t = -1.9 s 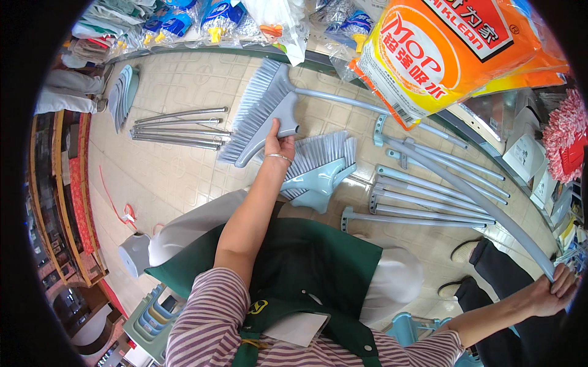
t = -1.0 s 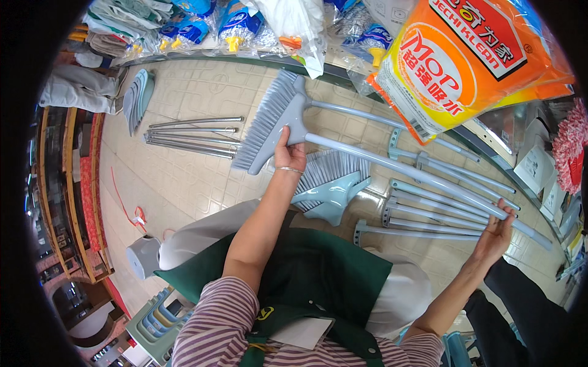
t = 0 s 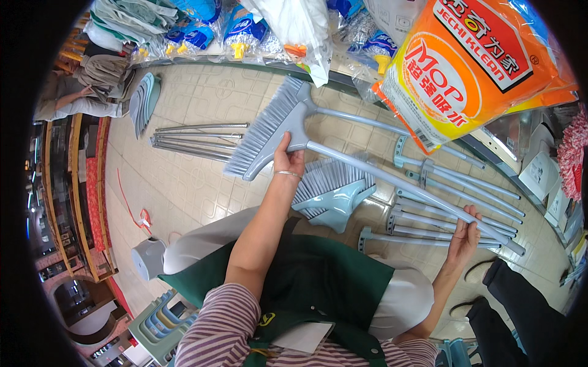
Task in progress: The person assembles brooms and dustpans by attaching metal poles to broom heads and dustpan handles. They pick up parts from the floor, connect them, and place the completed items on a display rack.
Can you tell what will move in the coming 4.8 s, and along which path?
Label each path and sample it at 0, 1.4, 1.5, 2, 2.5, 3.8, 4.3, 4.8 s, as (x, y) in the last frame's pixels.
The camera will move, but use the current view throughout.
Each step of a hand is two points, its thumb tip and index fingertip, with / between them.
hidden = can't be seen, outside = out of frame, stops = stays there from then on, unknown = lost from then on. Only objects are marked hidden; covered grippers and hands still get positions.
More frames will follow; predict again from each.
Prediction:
gray broom head: (271, 136) (248, 110) (222, 121) (226, 120) (233, 131) (285, 110) (294, 118) (294, 118)
gray broom pole: (418, 190) (361, 204) (381, 200) (385, 199) (384, 200) (422, 140) (417, 145) (417, 145)
light blue broom head: (333, 193) (333, 193) (333, 193) (333, 193) (333, 193) (329, 190) (338, 185) (341, 177)
left hand: (285, 132)/(288, 132) (264, 122)/(268, 119) (250, 123)/(255, 121) (257, 116)/(259, 117) (262, 126)/(262, 123) (331, 214)/(325, 206) (328, 209)/(344, 176) (325, 192)/(346, 164)
right hand: (478, 219)/(475, 210) (393, 238)/(393, 239) (395, 216)/(402, 212) (396, 215)/(403, 212) (398, 217)/(406, 208) (422, 143)/(424, 135) (437, 233)/(436, 225) (441, 209)/(440, 200)

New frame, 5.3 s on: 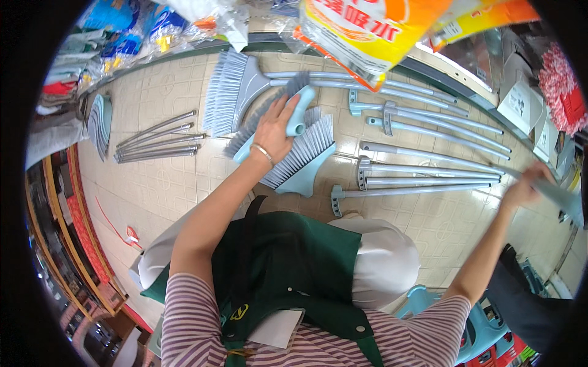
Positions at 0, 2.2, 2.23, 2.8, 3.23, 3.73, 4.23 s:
light blue broom head: (276, 117) (278, 121) (279, 120) (232, 107) (198, 102) (186, 91) (175, 102)
broom pole with light blue cap: (542, 185) (499, 190) (500, 188) (496, 121) (405, 166) (350, 178) (356, 179)
left hand: (288, 129)/(297, 95) (312, 120)/(323, 92) (311, 119)/(322, 91) (274, 104)/(297, 89) (238, 97)/(257, 73) (230, 89)/(247, 61) (211, 114)/(228, 96)
right hand: (526, 168)/(531, 162) (557, 253)/(563, 235) (559, 248)/(561, 234) (503, 219)/(514, 219) (440, 195)/(447, 182) (394, 205)/(393, 209) (380, 189)/(392, 191)

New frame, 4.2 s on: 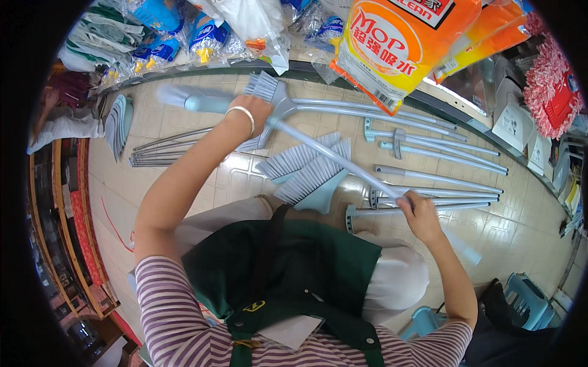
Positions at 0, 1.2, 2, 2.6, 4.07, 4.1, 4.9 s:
light blue broom head: (225, 104) (215, 116) (257, 121) (238, 125) (258, 123) stops
broom pole with light blue cap: (381, 186) (360, 208) (403, 194) (389, 180) (377, 120) stops
light blue broom head: (315, 182) (315, 182) (315, 182) (315, 182) (323, 169) (324, 166) (331, 137)
broom pole with light blue cap: (446, 157) (446, 157) (446, 157) (446, 157) (443, 158) (443, 157) (522, 213)
left hand: (253, 123)/(269, 110) (240, 122)/(264, 107) (251, 154)/(262, 125) (261, 134)/(270, 111) (319, 213)/(330, 198) (322, 211)/(332, 195) (354, 156)/(355, 143)
right hand: (398, 201)/(407, 204) (364, 215)/(369, 218) (382, 186)/(386, 188) (394, 182)/(399, 168) (428, 163)/(427, 155) (428, 160)/(427, 152) unknown

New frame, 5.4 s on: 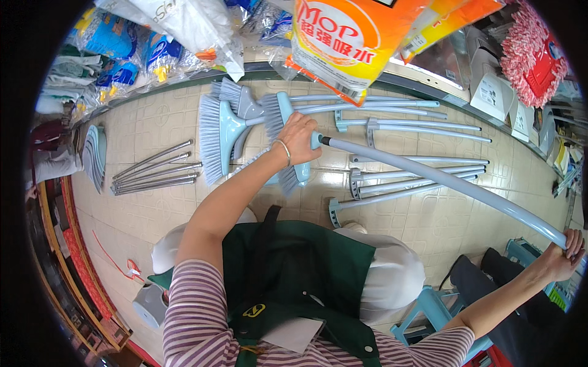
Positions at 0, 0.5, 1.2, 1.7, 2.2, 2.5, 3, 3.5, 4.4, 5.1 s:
light blue broom head: (289, 139) (292, 136) (292, 155) (293, 152) (272, 178) (265, 162) (246, 129) (219, 157) (215, 190) (208, 145)
broom pole with light blue cap: (464, 186) (460, 178) (455, 173) (453, 182) (443, 154) (425, 179) (373, 205) (360, 190) (366, 183) (353, 184)
left hand: (316, 147)/(314, 132) (314, 154)/(316, 138) (318, 172)/(322, 152) (323, 171)/(324, 151) (299, 181)/(305, 175) (293, 169)/(298, 151) (275, 164)/(277, 147) (247, 179)/(243, 165) (241, 204)/(237, 192) (240, 172)/(238, 158)

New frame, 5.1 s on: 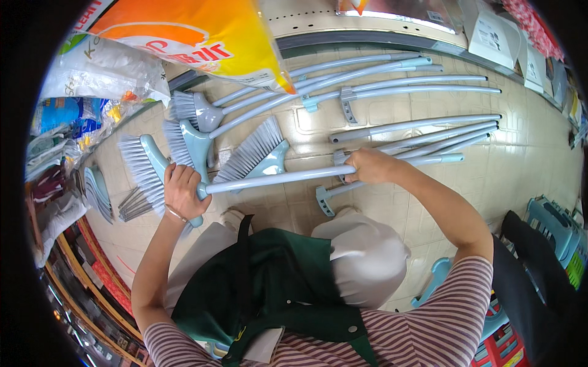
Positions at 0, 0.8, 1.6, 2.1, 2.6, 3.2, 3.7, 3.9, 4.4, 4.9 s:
gray broom head: (202, 113) (202, 113) (202, 113) (202, 113) (202, 113) (202, 113) (202, 113) (202, 113) (202, 113) (192, 136)
gray broom with handle: (257, 87) (257, 87) (257, 87) (257, 87) (257, 87) (257, 87) (257, 87) (257, 87) (257, 87) (264, 98)
light blue broom head: (191, 145) (191, 145) (191, 145) (191, 145) (191, 145) (191, 145) (178, 135) (182, 143) (159, 198) (151, 233)
broom pole with light blue cap: (312, 87) (312, 87) (312, 87) (312, 87) (312, 87) (312, 87) (313, 84) (325, 81) (292, 167) (271, 174)
light blue broom head: (165, 179) (185, 150) (186, 166) (186, 166) (178, 152) (171, 142) (163, 148) (171, 153) (152, 209) (150, 246)
broom pole with light blue cap: (335, 171) (321, 89) (320, 98) (320, 98) (318, 85) (310, 94) (309, 100) (322, 95) (294, 179) (274, 187)
light blue broom head: (259, 160) (259, 160) (268, 153) (282, 164) (276, 172) stops
gray broom pole: (415, 124) (420, 128) (470, 167) (442, 182) (424, 168) (421, 168) (422, 168) (427, 167) hidden hidden
left hand: (205, 192)/(198, 180) (230, 157)/(228, 140) (275, 179)/(287, 150) (284, 181)/(293, 153) (246, 124)/(241, 113) (246, 116)/(245, 102) (233, 123)/(238, 111) (225, 132)/(231, 118) (211, 201)/(214, 187) (200, 222)/(199, 213)
right hand: (349, 178)/(352, 168) (417, 120)/(423, 122) (458, 170)/(471, 164) (440, 179)/(448, 178) (422, 161)/(430, 161) (416, 164)/(424, 164) (414, 167)/(426, 166) (429, 170)/(445, 168) (350, 94)/(339, 76) (341, 80)/(330, 64)

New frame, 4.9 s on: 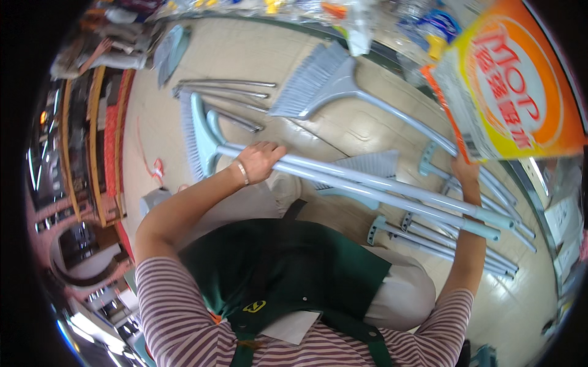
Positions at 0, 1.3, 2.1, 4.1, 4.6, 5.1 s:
gray broom head: (323, 87) (299, 54) stops
gray broom pole: (446, 145) (414, 115) stops
gray broom with handle: (409, 119) (412, 107) stops
light blue broom head: (214, 128) (292, 66) (298, 91) stops
broom pole with light blue cap: (372, 181) (410, 99) (421, 128) (414, 124) stops
light blue broom head: (200, 138) (269, 70) (284, 133) (282, 111) stops
broom pole with light blue cap: (358, 189) (414, 119) (412, 150) (413, 131) (422, 133) (413, 132)
left hand: (271, 160)/(280, 153) (338, 91)/(357, 76) (343, 194)/(368, 193) (354, 128)/(357, 121) (350, 125)/(356, 115) (351, 125)/(355, 114)
right hand: (457, 155)/(461, 137) (463, 248)/(466, 241) (440, 243)/(444, 235) (449, 244)/(449, 237) (448, 246)/(452, 238) (440, 260)/(453, 253)

